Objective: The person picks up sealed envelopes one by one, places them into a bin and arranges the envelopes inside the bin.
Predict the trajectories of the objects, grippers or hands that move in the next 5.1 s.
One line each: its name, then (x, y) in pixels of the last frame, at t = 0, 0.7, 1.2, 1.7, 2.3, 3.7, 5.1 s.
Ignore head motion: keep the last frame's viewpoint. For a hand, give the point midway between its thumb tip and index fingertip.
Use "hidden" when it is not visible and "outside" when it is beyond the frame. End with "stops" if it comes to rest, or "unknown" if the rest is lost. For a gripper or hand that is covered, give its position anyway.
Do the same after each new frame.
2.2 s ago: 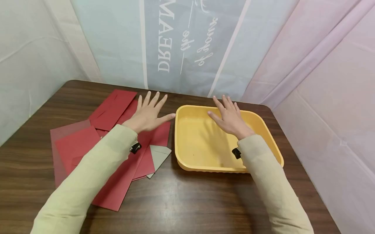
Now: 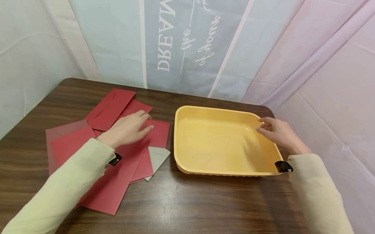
red envelope: (115, 175) (115, 175) (115, 175) (115, 175) (115, 175) (118, 160) (120, 147)
left hand: (152, 124) (147, 127) (141, 129) (132, 133) (118, 142) (126, 159) (130, 150)
right hand: (261, 125) (273, 133) (273, 138) stops

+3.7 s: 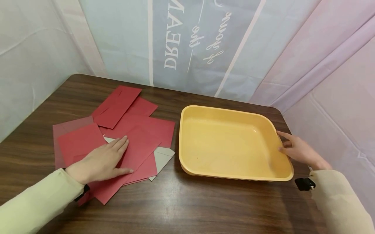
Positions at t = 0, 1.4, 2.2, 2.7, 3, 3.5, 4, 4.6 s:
red envelope: (123, 159) (125, 146) (123, 145) (124, 146) (124, 146) (125, 146) (126, 140) (129, 138)
left hand: (131, 157) (135, 149) (103, 146) (101, 151) (102, 151) (99, 148) (100, 138) (102, 124)

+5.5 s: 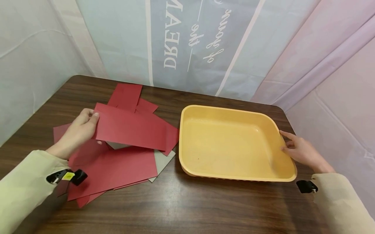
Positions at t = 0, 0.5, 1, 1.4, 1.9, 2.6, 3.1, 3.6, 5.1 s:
red envelope: (131, 128) (131, 113) (143, 107) (158, 109) (178, 117) (202, 129) (210, 134) (214, 135) (218, 145)
left hand: (98, 113) (98, 103) (112, 98) (130, 97) (153, 105) (183, 115) (194, 119) (197, 122) (199, 138)

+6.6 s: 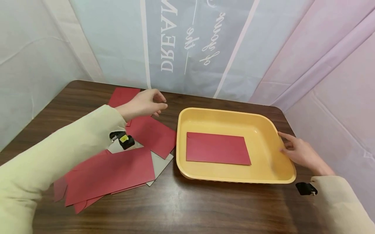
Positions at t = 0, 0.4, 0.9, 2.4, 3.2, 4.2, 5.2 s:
red envelope: (150, 133) (150, 133) (149, 133) (141, 136) (141, 135) (137, 133) (135, 120)
left hand: (167, 104) (147, 111) (145, 123) (128, 132) (127, 131) (110, 118) (102, 108)

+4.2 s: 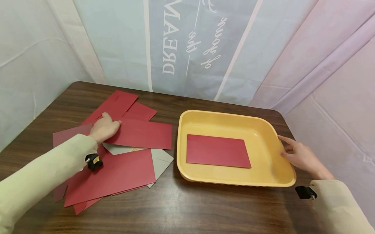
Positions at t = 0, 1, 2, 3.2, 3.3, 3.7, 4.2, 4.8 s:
red envelope: (139, 134) (136, 122) (153, 116) (195, 132) (199, 133) (211, 138) (218, 141) (219, 144)
left hand: (112, 119) (104, 109) (123, 102) (171, 110) (176, 111) (186, 114) (194, 120) (196, 123)

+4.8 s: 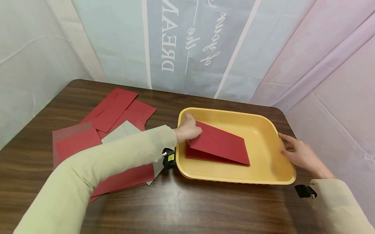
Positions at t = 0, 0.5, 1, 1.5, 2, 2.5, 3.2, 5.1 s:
left hand: (195, 121) (198, 125) (198, 129) (198, 133) (200, 133) (198, 112) (164, 109) (109, 151)

